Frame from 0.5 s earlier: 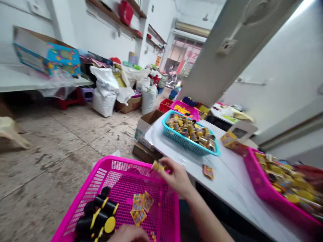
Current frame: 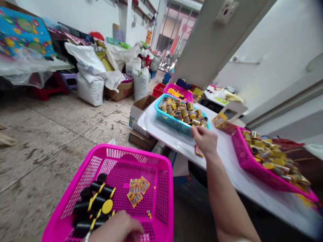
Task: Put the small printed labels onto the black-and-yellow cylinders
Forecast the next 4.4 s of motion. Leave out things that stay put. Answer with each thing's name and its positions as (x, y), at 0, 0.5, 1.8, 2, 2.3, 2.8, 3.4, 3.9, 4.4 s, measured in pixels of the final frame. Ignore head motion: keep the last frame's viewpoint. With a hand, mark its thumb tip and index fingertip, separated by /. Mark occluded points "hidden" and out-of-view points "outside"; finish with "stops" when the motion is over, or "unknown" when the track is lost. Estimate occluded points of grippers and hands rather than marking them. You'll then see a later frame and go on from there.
right hand: (194, 126)/(193, 129) (188, 118)/(187, 114) (128, 173)/(130, 169) (130, 172)/(132, 178) (132, 173)/(134, 182) (126, 179)/(129, 185) (129, 180)/(129, 187) (128, 180)/(130, 189) (126, 182)/(123, 185)

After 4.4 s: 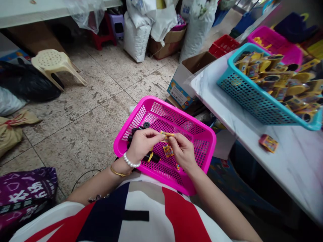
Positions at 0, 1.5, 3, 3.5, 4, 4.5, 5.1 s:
small yellow printed label: (168, 136) (163, 134) (164, 137) (168, 145) (175, 143) hidden hidden
black-and-yellow cylinder: hidden (172, 137) (166, 137) (169, 146) (177, 144) hidden hidden
left hand: (165, 136)/(165, 138) (162, 131)/(161, 132) (170, 138)/(169, 134) (170, 135)/(168, 139) (178, 146)/(177, 149) (175, 143)/(174, 139) (158, 125)/(157, 124)
right hand: (170, 138)/(165, 139) (173, 139)/(178, 135) (168, 143)/(170, 137) (172, 146)/(172, 142) (180, 146)/(177, 137) outside (165, 139)/(165, 140)

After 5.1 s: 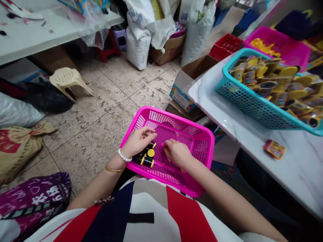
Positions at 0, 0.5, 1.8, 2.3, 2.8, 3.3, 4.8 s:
small yellow printed label: hidden hidden (169, 141) (154, 131) (156, 131) (160, 131) (165, 133)
left hand: (157, 136)/(156, 134) (165, 142)/(164, 141) (165, 139)/(166, 139) (154, 130)/(152, 131) (154, 130)/(153, 131) (158, 130)/(157, 131) (160, 131)/(159, 129)
right hand: (165, 148)/(166, 148) (171, 148)/(171, 149) (175, 139)/(172, 147) (160, 138)/(157, 138) (154, 146)/(157, 145) (172, 133)/(170, 129) (168, 138)/(170, 133)

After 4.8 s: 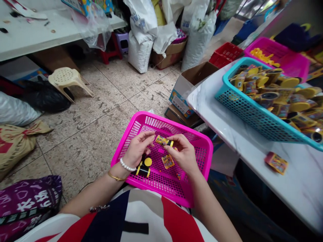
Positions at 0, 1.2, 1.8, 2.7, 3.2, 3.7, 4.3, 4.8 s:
small yellow printed label: (161, 141) (158, 147) (156, 142) (161, 147) (162, 148) hidden hidden hidden
black-and-yellow cylinder: (166, 142) (160, 147) (159, 143) (162, 149) (164, 148) hidden hidden hidden
left hand: (157, 139)/(156, 135) (162, 141)/(159, 147) (163, 146)/(161, 142) (163, 144)/(160, 148) (162, 143)/(161, 148) unknown
right hand: (165, 146)/(167, 140) (161, 153)/(163, 143) (161, 149)/(162, 141) (166, 150)/(166, 146) (163, 152)/(163, 142) outside (163, 156)/(163, 158) (167, 152)/(165, 152)

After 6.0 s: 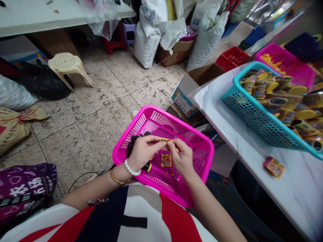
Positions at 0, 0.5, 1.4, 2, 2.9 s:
small yellow printed label: (165, 141) (159, 137) stops
black-and-yellow cylinder: hidden hidden (171, 138) (169, 140) (164, 138)
left hand: (166, 142)/(164, 142) (159, 135)/(159, 136) (159, 133)/(158, 135) (161, 135)/(160, 137) (167, 140)/(165, 137)
right hand: (169, 143)/(167, 148) (147, 157)/(150, 152) (172, 141)/(171, 134) (173, 141)/(171, 135) (168, 143)/(170, 133)

